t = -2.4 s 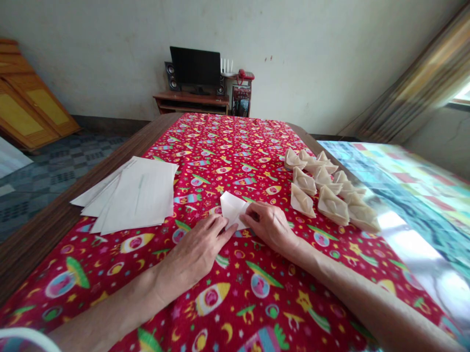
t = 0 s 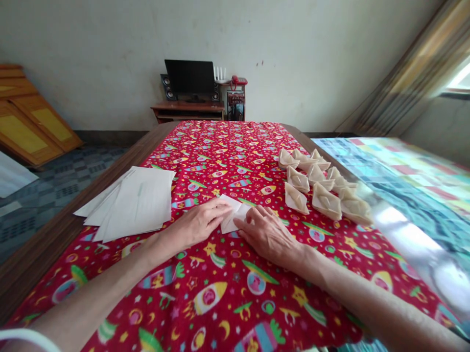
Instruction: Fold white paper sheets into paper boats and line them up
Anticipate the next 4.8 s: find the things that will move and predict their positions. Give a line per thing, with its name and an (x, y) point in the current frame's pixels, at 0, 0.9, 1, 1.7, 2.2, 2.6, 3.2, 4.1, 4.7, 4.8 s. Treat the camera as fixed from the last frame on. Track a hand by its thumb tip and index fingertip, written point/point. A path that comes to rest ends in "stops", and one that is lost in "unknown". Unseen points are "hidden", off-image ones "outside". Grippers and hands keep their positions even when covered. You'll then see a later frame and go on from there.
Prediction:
left hand: (222, 216)/(236, 210) (229, 210)/(228, 210) (230, 210)/(228, 210) (231, 209)/(234, 204) (221, 222)/(232, 214) (215, 242)/(229, 224) (215, 239)/(229, 225) (224, 246)/(238, 226) (231, 231)/(236, 230) (235, 223)/(236, 225)
right hand: (240, 231)/(239, 227) (240, 232)/(238, 226) (241, 232)/(239, 226) (241, 230)/(231, 215) (241, 229)/(235, 218) (240, 228)/(234, 218) (240, 229)/(235, 219) (244, 227)/(242, 219) (261, 216)/(267, 222) (258, 217)/(264, 217)

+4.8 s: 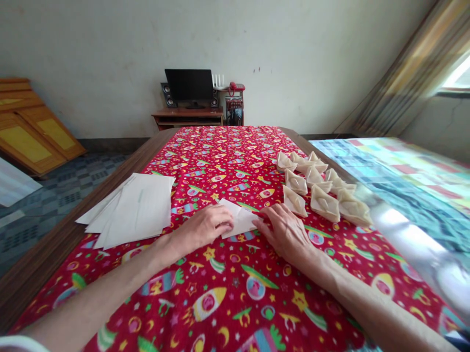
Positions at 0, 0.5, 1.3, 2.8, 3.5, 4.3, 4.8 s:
left hand: (233, 227)/(235, 230) (234, 226)/(240, 204) (233, 224)/(228, 209) (230, 245)/(238, 221) (219, 246)/(227, 223) (227, 218)/(225, 193) (225, 213)/(231, 189)
right hand: (256, 221)/(263, 221) (255, 220)/(255, 220) (245, 215)/(244, 209) (250, 226)/(249, 227) (247, 238)/(243, 222) (251, 228)/(252, 227) (251, 216)/(251, 197)

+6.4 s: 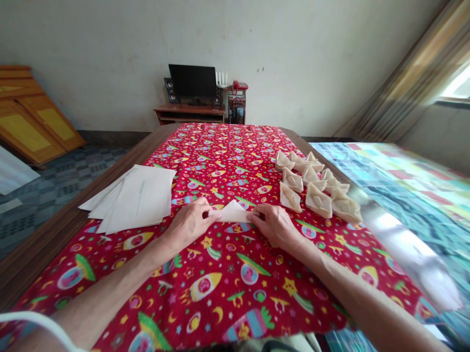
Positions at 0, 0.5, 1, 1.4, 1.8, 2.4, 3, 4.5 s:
left hand: (219, 212)/(211, 220) (215, 212)/(216, 206) (237, 240)/(248, 221) (236, 241)/(246, 221) (218, 237)/(227, 220) (220, 222)/(229, 208) (228, 218)/(235, 207) (229, 209)/(233, 201)
right hand: (250, 215)/(254, 221) (250, 217)/(255, 220) (252, 216)/(254, 208) (248, 232)/(235, 219) (252, 233)/(245, 222) (247, 224)/(250, 227) (237, 218)/(238, 221) (238, 208)/(238, 204)

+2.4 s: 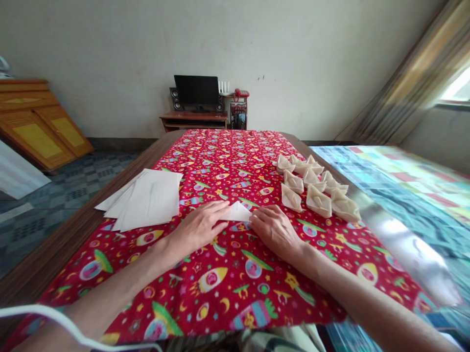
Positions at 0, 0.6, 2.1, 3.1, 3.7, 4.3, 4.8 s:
left hand: (226, 222)/(233, 209) (233, 217)/(239, 208) (234, 209)/(237, 202) (227, 216)/(235, 213) (227, 219)/(234, 212) (233, 226)/(238, 226) (230, 224)/(230, 227)
right hand: (250, 223)/(253, 226) (241, 217)/(242, 221) (242, 207)/(242, 205) (245, 216)/(245, 217) (246, 216)/(246, 219) (249, 218)/(247, 219) (245, 225)/(245, 229)

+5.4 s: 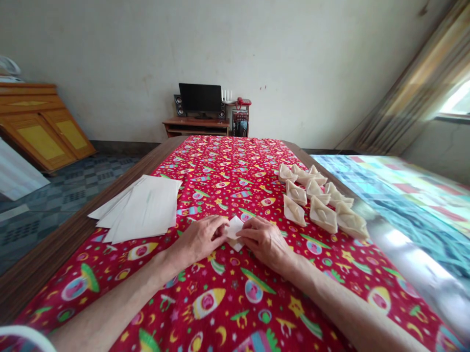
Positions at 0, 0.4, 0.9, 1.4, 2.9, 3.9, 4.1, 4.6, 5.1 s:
left hand: (226, 234)/(230, 230) (227, 234)/(228, 236) (226, 227)/(219, 232) (227, 226)/(218, 231) (233, 248)/(245, 229) (229, 247)/(240, 231) (222, 245)/(236, 231) (217, 232)/(224, 227) (230, 222)/(223, 231)
right hand: (240, 238)/(237, 239) (244, 233)/(243, 240) (246, 228)/(250, 231) (247, 228)/(253, 232) (247, 226)/(252, 230) (249, 239)/(248, 242) (252, 241)/(250, 242) stops

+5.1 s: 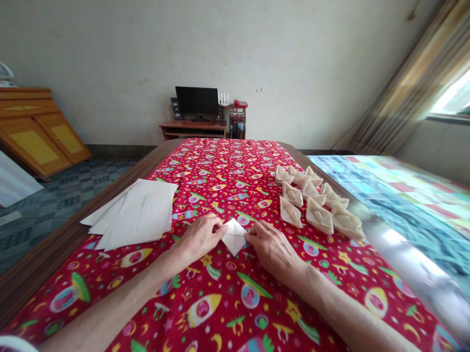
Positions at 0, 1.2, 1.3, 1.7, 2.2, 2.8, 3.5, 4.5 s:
left hand: (226, 225)/(220, 234) (225, 228)/(236, 220) (227, 233)/(238, 228) (232, 240)/(239, 235) (228, 239)/(231, 241) (230, 238)/(233, 240) (228, 237)/(234, 238) (228, 237)/(230, 239)
right hand: (251, 241)/(250, 245) (244, 222)/(240, 214) (244, 226)/(239, 216) (240, 233)/(240, 223) (251, 246)/(235, 249) (252, 248)/(237, 252) (240, 258)/(238, 251) (242, 237)/(239, 241)

